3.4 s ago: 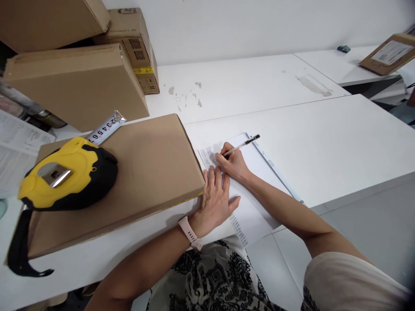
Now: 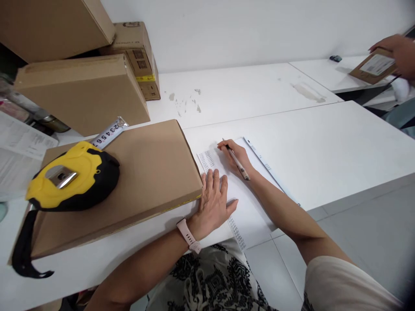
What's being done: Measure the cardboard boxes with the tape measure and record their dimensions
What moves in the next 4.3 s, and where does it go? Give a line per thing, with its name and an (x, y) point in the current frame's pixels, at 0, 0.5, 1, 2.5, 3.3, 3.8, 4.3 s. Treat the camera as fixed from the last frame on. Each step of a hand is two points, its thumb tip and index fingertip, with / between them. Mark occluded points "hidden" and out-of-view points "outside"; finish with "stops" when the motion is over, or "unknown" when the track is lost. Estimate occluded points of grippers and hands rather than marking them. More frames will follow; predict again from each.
yellow and black tape measure: (73, 177) (73, 177) (74, 171) outside outside outside hidden
clear pen with black cap: (237, 161) (205, 170) stops
left hand: (236, 199)/(224, 177) (204, 223)/(214, 219) (100, 184)/(48, 156) outside outside outside unknown
right hand: (222, 149)/(218, 148) (230, 149)/(219, 140) (227, 148)/(219, 143) (157, 198)/(147, 174) (150, 210)/(137, 171) (153, 208)/(138, 157) (150, 210)/(137, 164)

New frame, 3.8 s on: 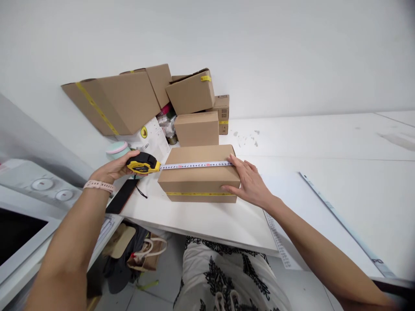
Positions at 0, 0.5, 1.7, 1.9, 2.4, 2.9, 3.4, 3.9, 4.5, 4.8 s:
yellow and black tape measure: (143, 163) hidden (241, 245) (243, 261) (232, 263) (183, 228) (154, 208) (149, 181) (216, 228) (219, 233)
closed cardboard box with yellow tape stripe: (199, 175) (199, 175) (199, 175) (199, 175) (199, 175) (199, 175) (199, 178) (210, 169) (205, 165) (205, 165)
right hand: (223, 186)/(229, 154) (222, 186)/(224, 159) (222, 144)/(219, 145) (219, 145)/(220, 149) (220, 146)/(221, 150) (233, 136)/(229, 140) (242, 189)/(238, 183) (245, 163)/(249, 149) (244, 139)/(238, 128) (234, 134)/(228, 134)

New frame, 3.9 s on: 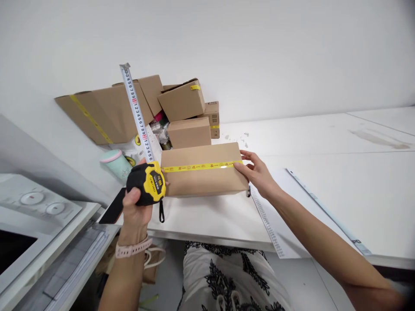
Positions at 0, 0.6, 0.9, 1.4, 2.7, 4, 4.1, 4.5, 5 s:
yellow and black tape measure: (147, 184) (211, 222) (214, 226) (219, 235) (213, 209) (192, 152) stops
clear pen with black cap: (248, 191) (248, 191) (248, 191) (248, 191) (248, 191) (267, 158) (271, 158) (268, 168) (276, 165)
left hand: (138, 188)/(145, 166) (203, 205)/(218, 207) (206, 205)/(220, 210) (211, 214)/(228, 222) (231, 223)/(195, 169) (273, 219)/(266, 195) stops
right hand: (235, 162)/(238, 150) (233, 141)/(227, 132) (224, 137)/(218, 138) (214, 142)/(216, 146) (231, 142)/(223, 147) (264, 160)/(262, 158) (264, 159)/(265, 160) (258, 162)/(256, 169) (257, 172)/(259, 176)

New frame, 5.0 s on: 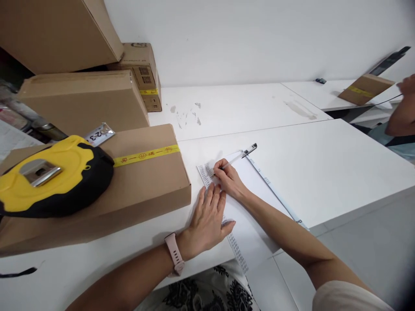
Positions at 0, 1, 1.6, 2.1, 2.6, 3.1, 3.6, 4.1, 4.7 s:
clear pen with black cap: (236, 158) (240, 166) (238, 166) (237, 167) (236, 168) (238, 166) stops
right hand: (213, 167)/(215, 171) (213, 171)/(220, 175) (214, 176)/(221, 177) stops

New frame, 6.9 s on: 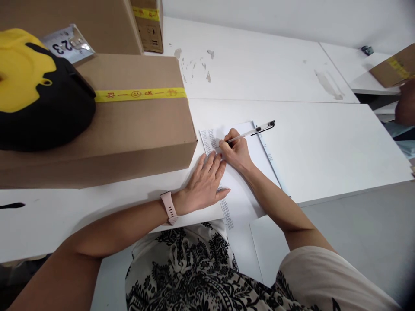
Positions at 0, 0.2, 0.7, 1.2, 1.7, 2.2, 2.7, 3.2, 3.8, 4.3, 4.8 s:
yellow and black tape measure: (36, 91) (36, 91) (36, 91) (36, 91) (36, 91) (36, 91) (31, 101) hidden hidden outside (136, 118)
clear pen with black cap: (248, 133) (249, 133) (248, 132) (248, 133) (254, 133) (230, 167) stops
closed cardboard box with yellow tape stripe: (101, 122) (101, 122) (101, 122) (101, 122) (101, 122) (101, 122) (101, 122) (101, 122) (115, 167) (131, 168) (111, 190)
right hand: (220, 143)/(226, 144) (221, 142)/(227, 144) (221, 143)/(227, 144) (222, 142)/(228, 143) (225, 134)/(230, 138) (231, 133)/(221, 121) (227, 132)/(218, 129) (230, 133)/(222, 129) (208, 151)/(201, 145) (197, 108)/(191, 107) (219, 130)/(210, 116)

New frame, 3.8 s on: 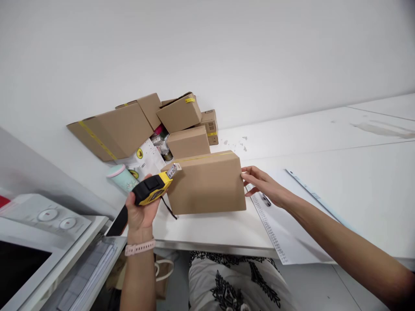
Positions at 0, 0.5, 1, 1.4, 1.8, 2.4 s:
yellow and black tape measure: (151, 189) (189, 165) (214, 165) (206, 170) (143, 204) (122, 245)
closed cardboard box with yellow tape stripe: (205, 183) (207, 191) (198, 200) stops
left hand: (131, 190)/(148, 178) (185, 156)/(185, 157) (218, 151)/(214, 157) (213, 156)/(211, 162) (142, 190)/(146, 193) (113, 228)/(125, 231)
right hand: (242, 174)/(240, 174) (237, 161)/(235, 162) (244, 165)/(241, 161) (229, 179)/(219, 165) (227, 178)/(217, 170) (217, 179)/(206, 171)

